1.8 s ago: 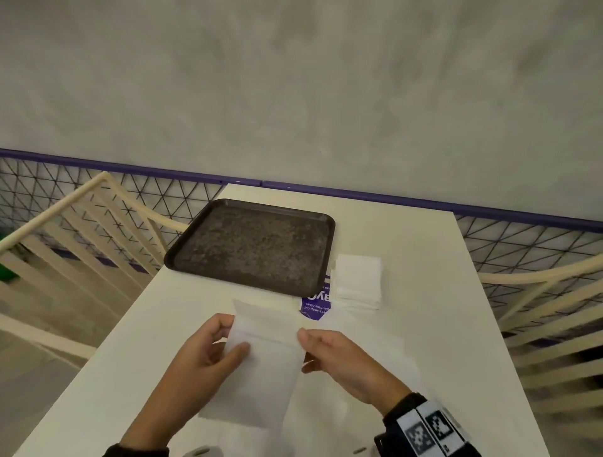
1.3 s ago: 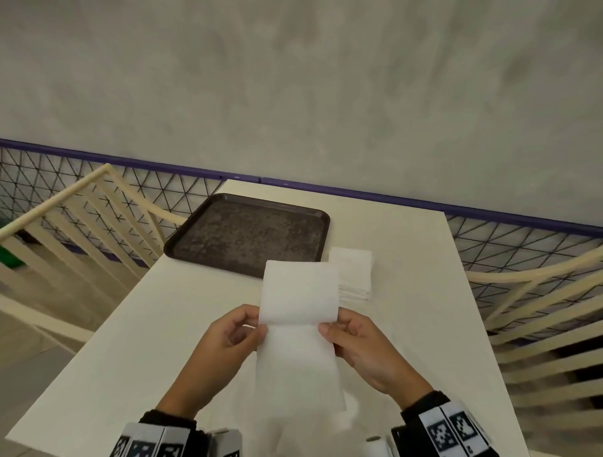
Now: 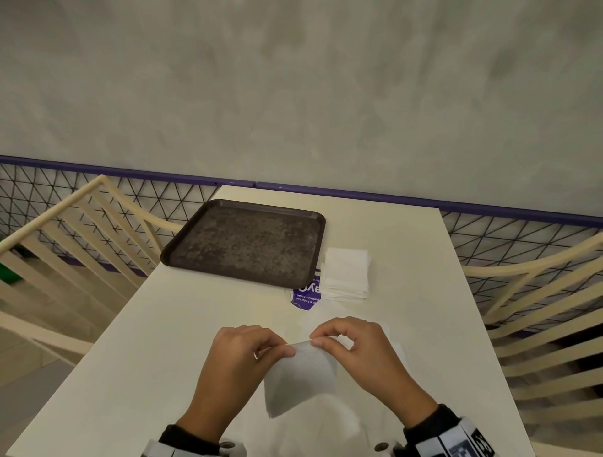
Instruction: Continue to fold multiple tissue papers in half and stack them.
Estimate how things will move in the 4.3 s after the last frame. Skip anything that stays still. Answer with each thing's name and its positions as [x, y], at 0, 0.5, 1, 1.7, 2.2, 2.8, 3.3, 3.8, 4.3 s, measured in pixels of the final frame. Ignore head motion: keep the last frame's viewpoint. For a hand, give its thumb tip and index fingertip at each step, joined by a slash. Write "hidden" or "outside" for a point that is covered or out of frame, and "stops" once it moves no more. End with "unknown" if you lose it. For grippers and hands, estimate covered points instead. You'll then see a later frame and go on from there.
white tissue paper: [301, 376] [295, 351] [344, 300] [346, 266] stops
white tissue paper: [259, 332] [259, 332] [259, 332] [246, 362] [242, 336] [278, 345] [296, 371] [297, 376] [304, 376]
left hand: [293, 350]/[288, 355] [267, 337]/[267, 338] [244, 349]/[241, 335] [244, 347]/[233, 350] [249, 322]/[243, 305] [268, 333]/[275, 320] [250, 339]/[271, 354] [304, 351]/[303, 346] [300, 349]/[299, 354]
right hand: [312, 339]/[310, 343] [323, 352]/[328, 355] [367, 305]/[366, 304] [363, 273]/[369, 272] [282, 344]/[284, 321] [303, 332]/[303, 336] [337, 334]/[315, 339] [324, 342]/[303, 350] [313, 347]/[311, 350]

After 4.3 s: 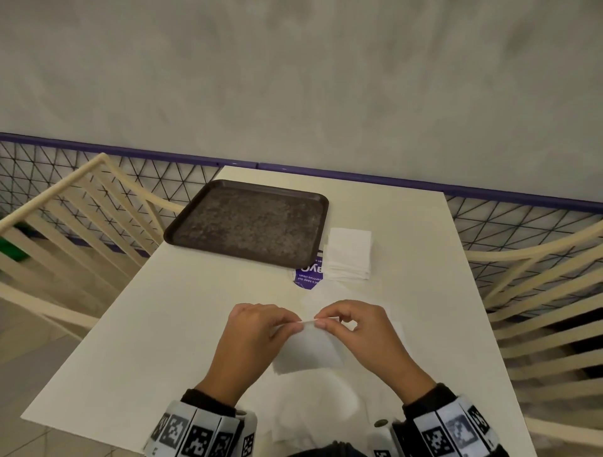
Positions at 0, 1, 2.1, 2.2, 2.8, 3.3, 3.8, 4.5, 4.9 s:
white tissue paper: [307, 348] [348, 315] [348, 248] stops
white tissue paper: hidden [272, 386] [234, 321] [235, 305] [294, 295] [312, 312] [313, 327] [317, 339] [318, 355]
left hand: [303, 323]/[302, 328] [272, 364]/[276, 341] [218, 312]/[215, 310] [213, 301]/[214, 299] [284, 308]/[284, 289] [286, 291]/[291, 283] [267, 292]/[291, 302] [312, 316]/[312, 318] [301, 321]/[308, 330]
right hand: [316, 321]/[314, 324] [368, 310]/[369, 316] [356, 248]/[368, 243] [347, 252]/[354, 255] [315, 282]/[303, 281] [329, 290]/[316, 276] [340, 296]/[322, 302] [313, 318]/[308, 316] [339, 327]/[337, 325]

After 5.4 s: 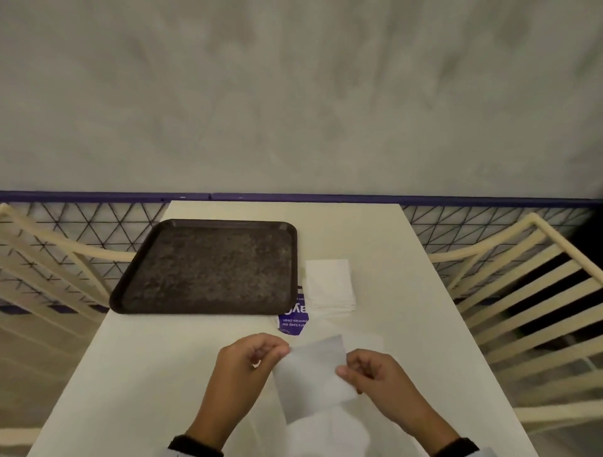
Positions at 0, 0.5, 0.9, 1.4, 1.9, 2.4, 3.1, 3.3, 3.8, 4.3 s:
white tissue paper: [314, 378] [331, 269] [327, 276] [332, 283] stops
white tissue paper: hidden [320, 353] [320, 353] [309, 371] [282, 342] [295, 357] [313, 360] [316, 399] [311, 424] [312, 405]
left hand: [287, 350]/[291, 355] [316, 333]/[328, 329] [321, 338]/[332, 325] [303, 336]/[306, 337] [278, 325]/[274, 288] [291, 348]/[303, 329] [279, 349]/[296, 346] [275, 357]/[298, 358] [312, 372]/[314, 377] [318, 376]/[307, 373]
right hand: [337, 372]/[349, 384] [350, 278]/[353, 286] [347, 285]/[356, 282] [320, 375]/[323, 344] [332, 396]/[331, 364] [305, 354]/[302, 341] [341, 348]/[327, 344] [349, 356]/[330, 361] [337, 376]/[320, 383] [312, 376]/[306, 372]

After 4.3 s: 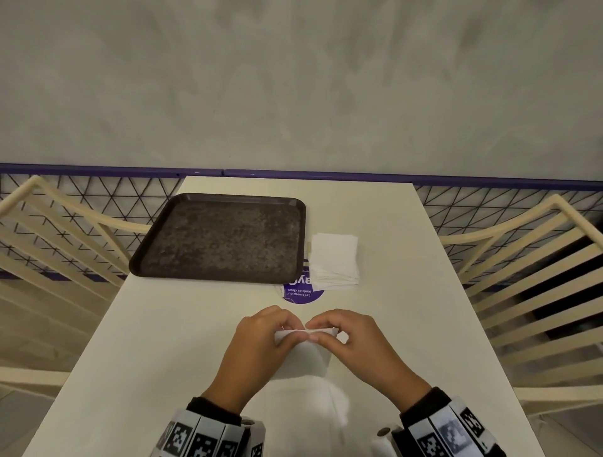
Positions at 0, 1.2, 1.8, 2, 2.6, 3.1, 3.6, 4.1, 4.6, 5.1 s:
white tissue paper: [305, 354] [329, 318] [349, 308] [343, 286] [334, 254] stops
white tissue paper: hidden [301, 382] [301, 382] [298, 368] [270, 350] [280, 298] [299, 325] [314, 345] [311, 370] [311, 357]
left hand: [312, 330]/[304, 330] [276, 304]/[279, 301] [293, 360]/[276, 327] [284, 348]/[277, 346] [251, 323]/[260, 331] [260, 290]/[272, 286] [282, 328]/[289, 309] [282, 333]/[285, 327] [289, 331]/[295, 327] [311, 341]/[312, 340]
right hand: [309, 333]/[302, 328] [356, 318]/[351, 323] [373, 314]/[371, 324] [366, 292]/[366, 293] [350, 256]/[355, 262] [303, 320]/[301, 319] [322, 313]/[320, 317] [331, 327]/[318, 317] [331, 327]/[320, 330] [306, 335]/[301, 334]

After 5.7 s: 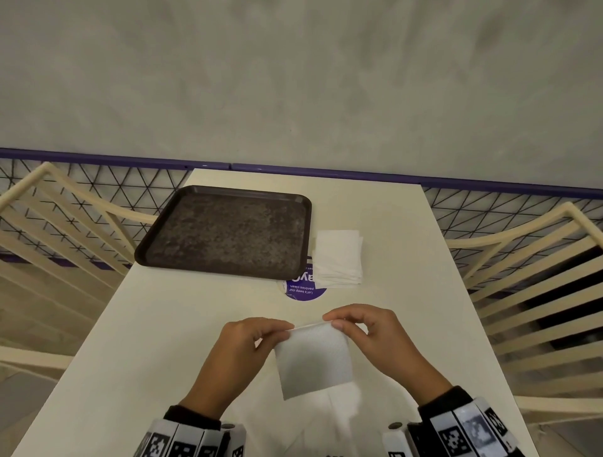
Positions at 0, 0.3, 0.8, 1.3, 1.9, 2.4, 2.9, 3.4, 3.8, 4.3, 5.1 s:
white tissue paper: [314, 359] [311, 338] [343, 305] [337, 243] [338, 249] stops
white tissue paper: hidden hidden [301, 383] [301, 383] [272, 346] [309, 318] [315, 322] [306, 351] [308, 350] [300, 345] [346, 274]
left hand: [286, 333]/[297, 327] [285, 321]/[287, 320] [300, 390]/[284, 359] [278, 358]/[272, 352] [263, 317]/[264, 326] [287, 303]/[278, 317] [279, 314]/[297, 318] [302, 327]/[301, 324] [306, 332]/[309, 333] [293, 324]/[298, 306] [295, 400]/[290, 377]
right hand: [333, 322]/[323, 320] [328, 336]/[343, 346] [363, 311]/[373, 325] [353, 251]/[354, 258] [335, 274]/[338, 288] [330, 295]/[335, 319] [339, 313]/[324, 304] [329, 328]/[319, 327] [311, 329]/[307, 332] [327, 331]/[329, 309] [361, 273]/[365, 276]

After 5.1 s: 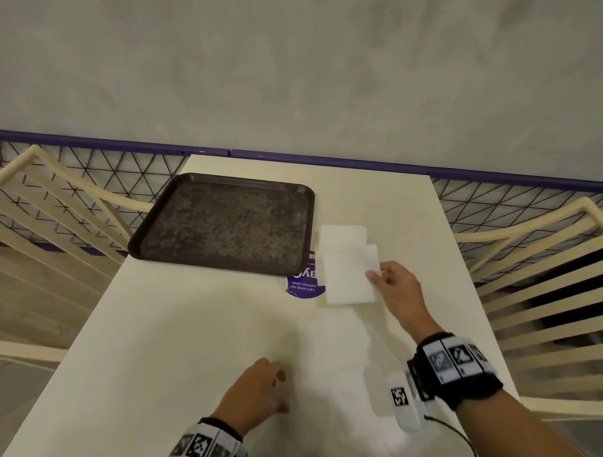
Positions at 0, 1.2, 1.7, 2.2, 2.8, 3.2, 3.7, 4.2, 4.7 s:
white tissue paper: [351, 274] [343, 251] stops
white tissue paper: [336, 363] [330, 365] [324, 351] [318, 343] [324, 388] [318, 403] [325, 395] [329, 384] [385, 360]
left hand: [295, 406]/[290, 381] [321, 366]/[313, 344] [308, 352]/[307, 354] [296, 335]/[280, 341] [285, 340]/[300, 347] [316, 352]/[317, 356] [321, 367]/[321, 373] [309, 361]/[313, 355] [341, 363]/[345, 346]
right hand: [366, 272]/[371, 276] [342, 357]/[363, 331] [331, 335]/[338, 343] [334, 334]/[328, 332] [355, 342]/[343, 354] [339, 365]/[327, 349] [321, 361]/[315, 357] [351, 347]/[344, 353] [402, 349]/[427, 371]

